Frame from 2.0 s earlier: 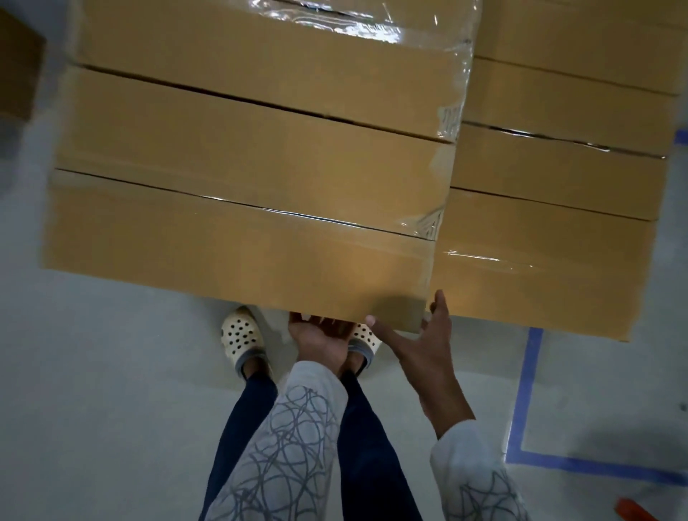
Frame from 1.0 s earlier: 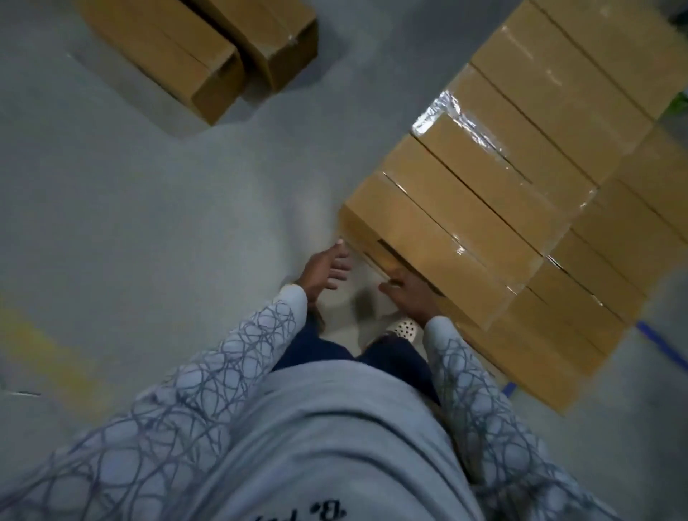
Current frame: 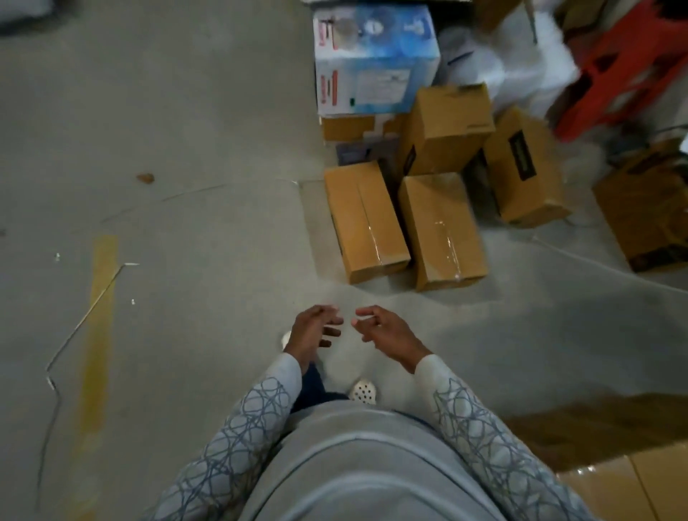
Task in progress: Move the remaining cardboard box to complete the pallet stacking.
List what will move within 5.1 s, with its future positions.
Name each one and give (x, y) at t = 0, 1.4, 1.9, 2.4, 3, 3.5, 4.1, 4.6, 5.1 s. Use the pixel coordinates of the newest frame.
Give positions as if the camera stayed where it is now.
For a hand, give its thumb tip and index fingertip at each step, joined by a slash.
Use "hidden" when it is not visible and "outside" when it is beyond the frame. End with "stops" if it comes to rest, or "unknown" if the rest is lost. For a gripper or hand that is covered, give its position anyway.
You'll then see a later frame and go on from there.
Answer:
taped brown cardboard box: (365, 221) (365, 221) (356, 212) (374, 182) (360, 320) outside outside outside outside
left hand: (336, 309)/(339, 312) (367, 176)/(370, 179) (350, 209)/(350, 209) (359, 140)/(357, 148) (335, 259)/(363, 257) (292, 513)/(342, 497) outside outside unknown
right hand: (353, 321)/(355, 315) (402, 170)/(403, 172) (375, 209)/(394, 211) (395, 161)/(418, 186) (335, 315)/(326, 396) outside outside unknown

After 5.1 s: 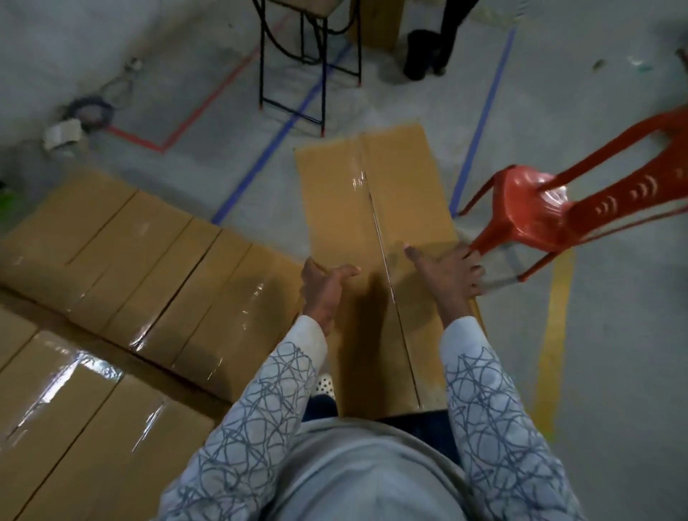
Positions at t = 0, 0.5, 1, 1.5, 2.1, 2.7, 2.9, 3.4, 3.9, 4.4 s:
taped brown cardboard box: (387, 272) (308, 140) (213, 178) (167, 175) (148, 121) (53, 82) (16, 96) (6, 155) (14, 169) (1, 174)
left hand: (359, 264)/(316, 254) (289, 146)/(257, 176) (206, 217)/(203, 228) (178, 191)/(179, 212) (155, 124)/(163, 157) (67, 80)/(78, 112) (34, 99)/(41, 124) (18, 160)/(35, 185) (28, 178)/(42, 201) (10, 178)/(34, 209)
right hand: (407, 243)/(468, 246) (307, 132)/(337, 112) (184, 167)/(178, 133) (143, 173)/(112, 156) (125, 116)/(101, 115) (24, 77)/(6, 79) outside outside outside outside

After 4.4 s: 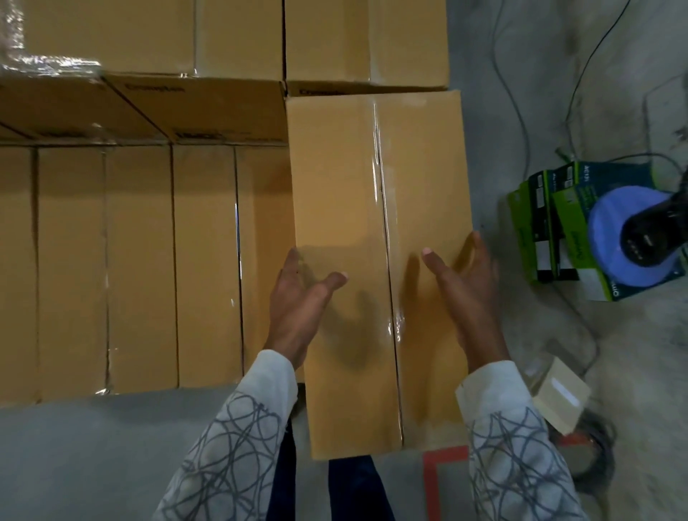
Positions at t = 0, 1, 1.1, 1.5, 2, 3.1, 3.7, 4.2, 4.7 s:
taped brown cardboard box: (388, 272) (382, 256) (380, 256) (382, 257) (377, 257) (383, 258) (378, 255) stops
left hand: (347, 272)/(302, 246) (347, 251)/(299, 222) (345, 251)/(298, 223) (343, 249)/(296, 222) (333, 254)/(286, 223) (334, 258)/(290, 229) (332, 252)/(286, 221) (345, 202)/(302, 160) (345, 149)/(311, 103)
right hand: (424, 250)/(477, 234) (420, 243)/(448, 223) (416, 246)/(445, 226) (411, 244)/(445, 220) (413, 242)/(444, 222) (412, 241)/(460, 216) (406, 242)/(448, 214) (409, 174)/(451, 145) (413, 120)/(444, 96)

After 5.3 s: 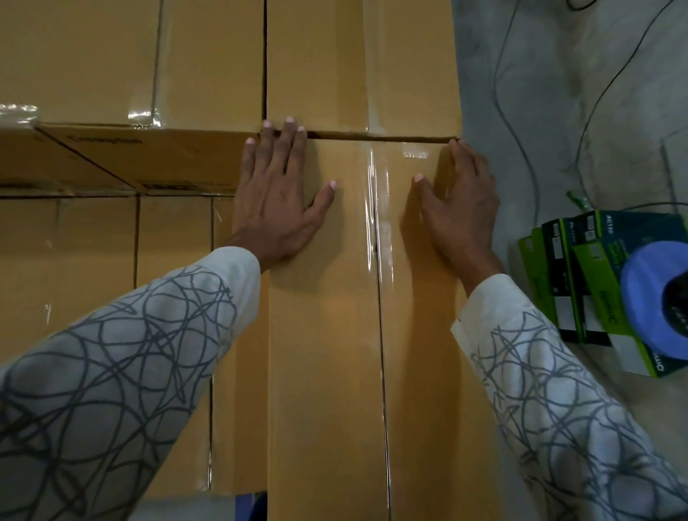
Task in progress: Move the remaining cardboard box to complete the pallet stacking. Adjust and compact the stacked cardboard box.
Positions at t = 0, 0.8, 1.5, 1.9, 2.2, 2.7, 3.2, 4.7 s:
taped brown cardboard box: (380, 328) (373, 324) (370, 313) (367, 310) (365, 313) (369, 320) (376, 338) hidden
left hand: (333, 179)/(296, 125) (313, 168)/(298, 130) (321, 175)/(296, 131) (322, 176)/(300, 129) (318, 176)/(291, 131) stops
right hand: (422, 174)/(455, 143) (413, 162)/(442, 132) (414, 162)/(442, 135) (413, 162)/(441, 134) (409, 160)/(438, 132) (410, 158)/(440, 130) (395, 193)/(443, 144) unknown

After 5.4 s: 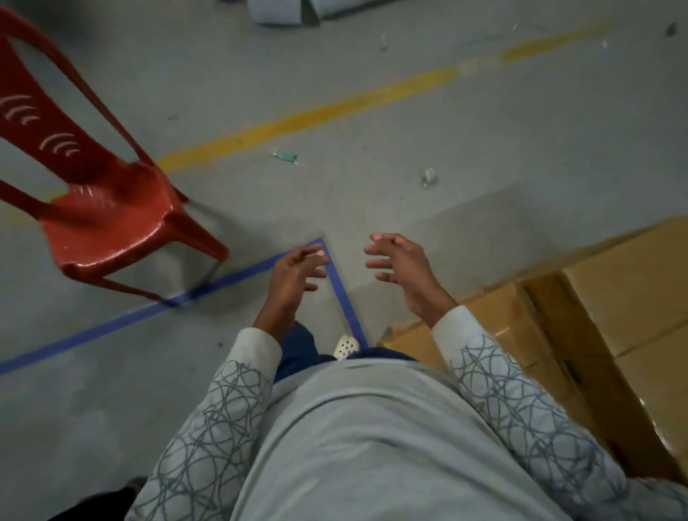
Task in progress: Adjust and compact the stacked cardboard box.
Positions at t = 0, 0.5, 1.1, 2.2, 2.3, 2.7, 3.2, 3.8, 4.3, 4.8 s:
left hand: (326, 258)/(326, 251) (368, 39)/(371, 43) outside outside outside outside outside outside outside outside
right hand: (374, 240)/(370, 241) (397, 52)/(392, 60) outside outside outside outside outside outside outside outside

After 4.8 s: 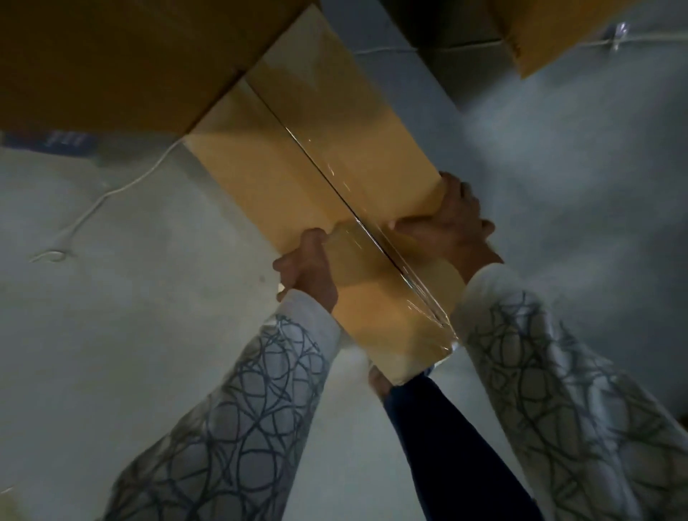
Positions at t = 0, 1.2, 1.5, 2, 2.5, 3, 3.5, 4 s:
taped brown cardboard box: (339, 204) hidden hidden hidden hidden outside outside outside

